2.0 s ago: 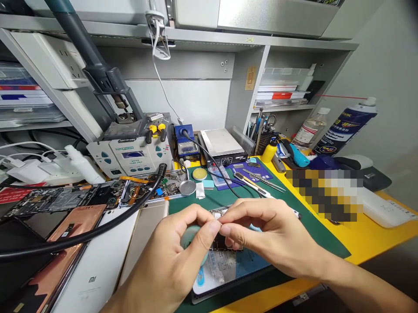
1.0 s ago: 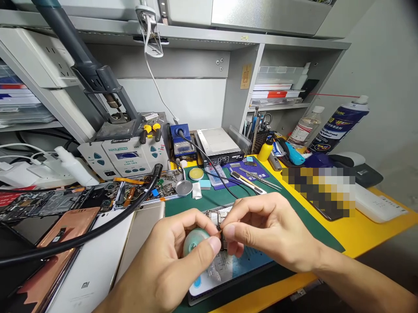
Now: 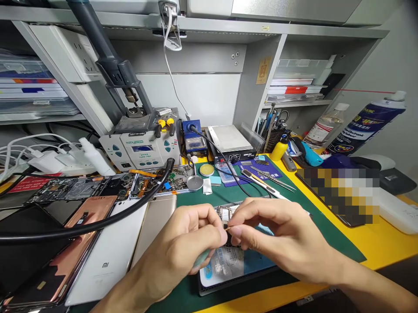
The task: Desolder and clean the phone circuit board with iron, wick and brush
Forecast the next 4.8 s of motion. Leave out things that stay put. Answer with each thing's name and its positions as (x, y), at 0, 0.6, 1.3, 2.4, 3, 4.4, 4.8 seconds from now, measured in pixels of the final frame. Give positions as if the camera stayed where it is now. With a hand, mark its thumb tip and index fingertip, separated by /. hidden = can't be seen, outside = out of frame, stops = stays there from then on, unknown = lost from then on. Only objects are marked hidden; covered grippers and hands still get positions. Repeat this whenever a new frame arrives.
teal desoldering wick spool: (202, 256) (203, 247) (210, 235) (211, 231) (206, 235) (194, 189) (196, 187)
left hand: (231, 234)/(218, 242) (231, 224)/(221, 241) (245, 257)/(235, 227) (232, 223)/(228, 227) (238, 218)/(222, 231) (199, 190)/(195, 187) (198, 188)/(192, 185)
right hand: (228, 232)/(230, 235) (237, 221)/(236, 229) (235, 220)/(241, 221) (238, 218)/(242, 222) (232, 213)/(233, 202) (252, 154)/(250, 160) (250, 156)/(251, 164)

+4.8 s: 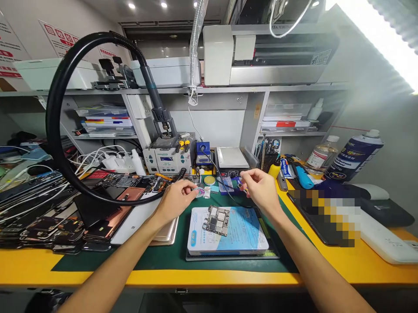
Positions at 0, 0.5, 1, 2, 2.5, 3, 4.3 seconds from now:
teal desoldering wick spool: (198, 191) (191, 189) (195, 207) (193, 206) stops
phone circuit board: (216, 221) (216, 221) (216, 221) (218, 220) (217, 196) (217, 194) (198, 179)
left hand: (198, 191)/(195, 189) (191, 189)/(185, 191) (190, 211)/(191, 206) (204, 230)/(214, 204) (207, 209)/(212, 175) (208, 204)/(209, 181) (199, 190)/(192, 178)
right hand: (238, 172)/(240, 179) (236, 173)/(239, 182) (236, 174)/(239, 184) (241, 181)/(238, 179) (224, 197)/(226, 200) (219, 209)/(218, 181) (246, 175)/(256, 192)

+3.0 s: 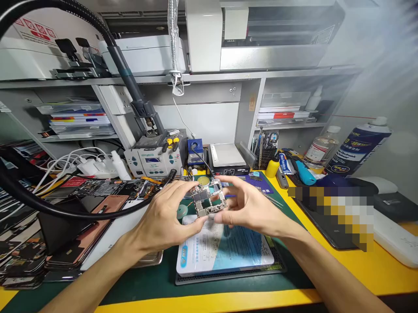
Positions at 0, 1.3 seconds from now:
phone circuit board: (209, 199) (186, 183)
left hand: (200, 210)/(200, 183) (189, 194)/(182, 180)
right hand: (212, 219)/(211, 182) (244, 173)/(256, 192)

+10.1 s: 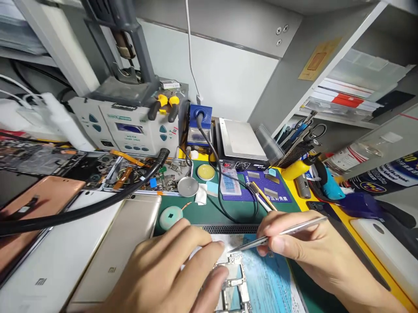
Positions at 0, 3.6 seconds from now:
phone circuit board: (232, 284) (218, 270)
silver metal tweezers: (278, 235) (281, 204)
right hand: (269, 246)/(267, 242) (265, 195)/(265, 199)

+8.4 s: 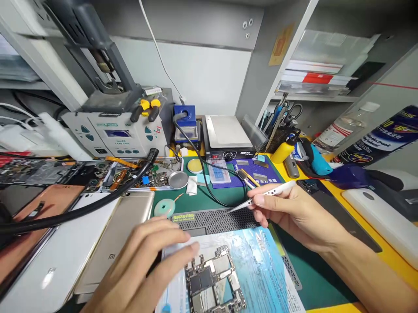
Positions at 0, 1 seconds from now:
silver metal tweezers: (263, 197) (273, 211)
left hand: (180, 261)/(195, 245) (223, 232)/(231, 245)
right hand: (253, 199)/(249, 198) (271, 211)/(257, 209)

